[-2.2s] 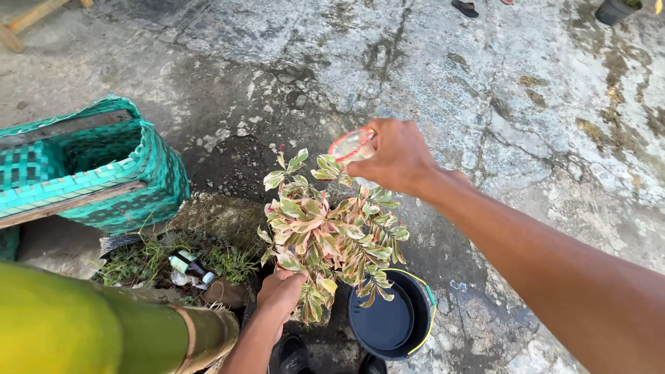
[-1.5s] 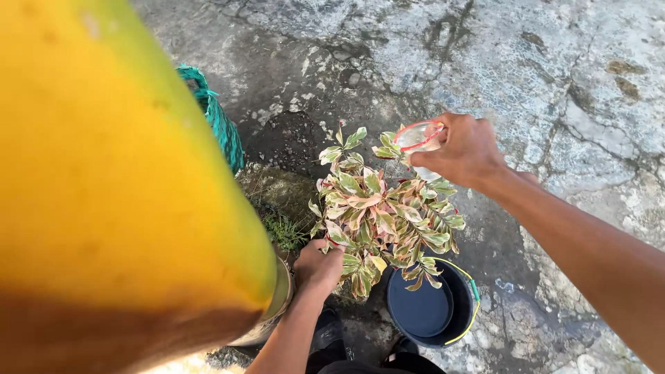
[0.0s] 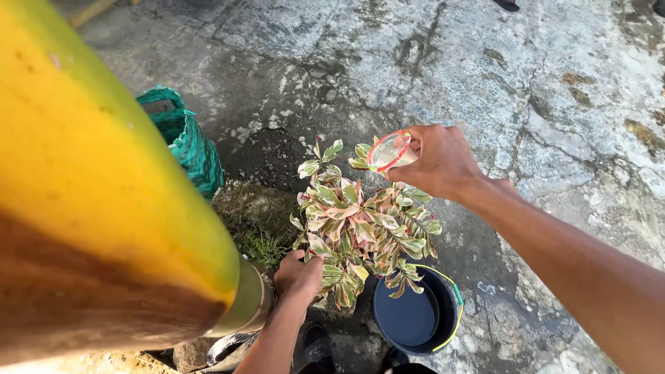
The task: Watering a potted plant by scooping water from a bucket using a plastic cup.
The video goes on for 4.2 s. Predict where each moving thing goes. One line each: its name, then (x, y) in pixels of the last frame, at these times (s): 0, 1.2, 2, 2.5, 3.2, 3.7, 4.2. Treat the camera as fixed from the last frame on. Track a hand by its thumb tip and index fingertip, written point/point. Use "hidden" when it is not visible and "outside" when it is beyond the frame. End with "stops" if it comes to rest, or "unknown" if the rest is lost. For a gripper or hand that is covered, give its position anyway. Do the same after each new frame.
clear plastic cup with red rim: (395, 155) (429, 153) (425, 125) (431, 111) (425, 75) (424, 105) (390, 130)
left hand: (319, 259)/(298, 254) (384, 262)/(367, 269) (370, 226)/(356, 229) (364, 234)/(360, 236) (363, 246)/(347, 246) (377, 272)/(349, 271) (417, 151)/(395, 124)
right hand: (392, 176)/(404, 153) (440, 172)/(429, 149) (431, 144)/(430, 123) (439, 129)/(438, 109) (432, 95)/(427, 67) (426, 122)/(425, 101) (407, 145)/(391, 132)

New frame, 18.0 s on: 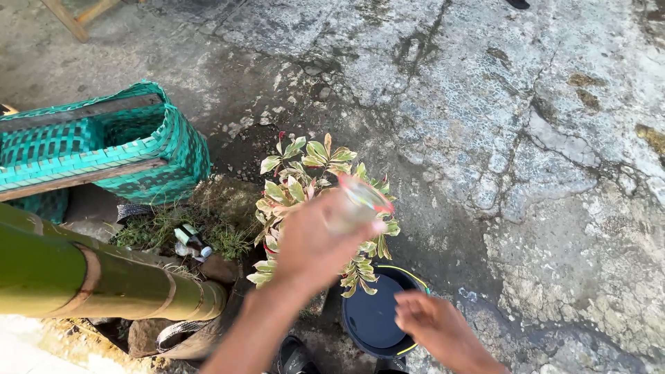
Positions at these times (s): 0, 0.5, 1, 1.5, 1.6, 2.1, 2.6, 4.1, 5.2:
clear plastic cup with red rim: (355, 206) (384, 283) (427, 319) (417, 308) (404, 301) (375, 296) (377, 290) (376, 291) (469, 224)
left hand: (380, 231)/(365, 207) (398, 304)/(386, 277) (445, 340)/(416, 317) (424, 322)/(411, 311) (412, 316)/(403, 303) (343, 309)/(326, 300) (349, 312)/(341, 302) (341, 311)/(337, 300) (306, 344)/(299, 340)
right hand: (389, 311)/(390, 291) (370, 331)/(363, 307) (432, 363)/(424, 341) (424, 334)/(408, 316) (410, 326)/(398, 305) (381, 307)/(379, 288) (379, 305)/(379, 286) (375, 308)/(378, 289) (460, 248)/(457, 205)

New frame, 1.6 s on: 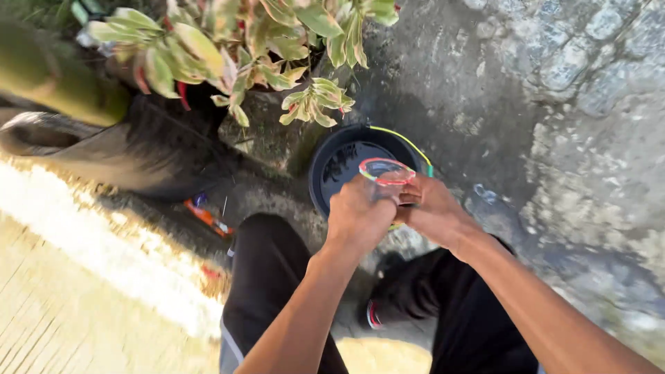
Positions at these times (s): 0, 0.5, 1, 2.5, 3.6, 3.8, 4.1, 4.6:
clear plastic cup with red rim: (386, 182) (369, 194) (371, 186) (370, 187) outside hidden hidden hidden
left hand: (390, 201)/(383, 185) (320, 199)/(300, 185) (327, 204)/(320, 192) (314, 200)/(313, 187) (108, 166)/(126, 169) (17, 78)/(54, 90) outside outside
right hand: (387, 219)/(376, 189) (373, 209)/(376, 186) (370, 205)/(376, 183) (365, 207)/(374, 186) outside unknown

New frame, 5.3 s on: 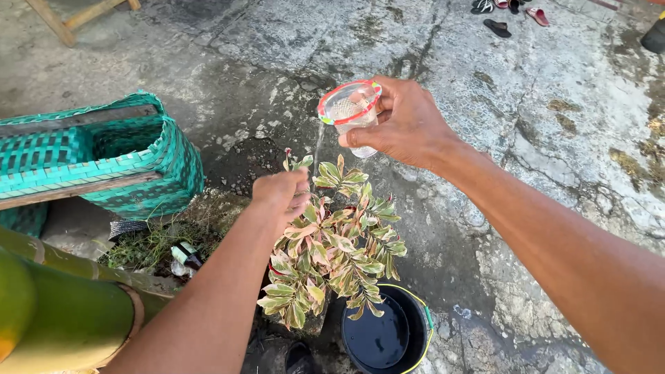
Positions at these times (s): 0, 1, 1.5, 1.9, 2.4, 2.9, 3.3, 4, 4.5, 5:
clear plastic cup with red rim: (353, 114) (328, 105) (311, 113) (332, 131) (343, 102) (306, 102) (311, 142) (363, 151) (334, 144) (338, 155)
left hand: (303, 175)/(304, 184) (274, 244)/(266, 252) (275, 236)/(268, 242) (280, 248)/(270, 252) (276, 274)/(268, 279) (272, 269)/(264, 272) (278, 271)/(270, 274) (274, 259)/(270, 262) (275, 193)/(275, 196) (293, 205)/(287, 212)
right hand: (345, 143)/(350, 102) (323, 132)/(328, 96) (308, 142)/(311, 100) (329, 161)/(329, 120) (341, 126)/(349, 91) (305, 132)/(312, 90) (313, 174)/(315, 133) (361, 178)/(365, 147) (333, 171)/(337, 137) (338, 180)/(344, 144)

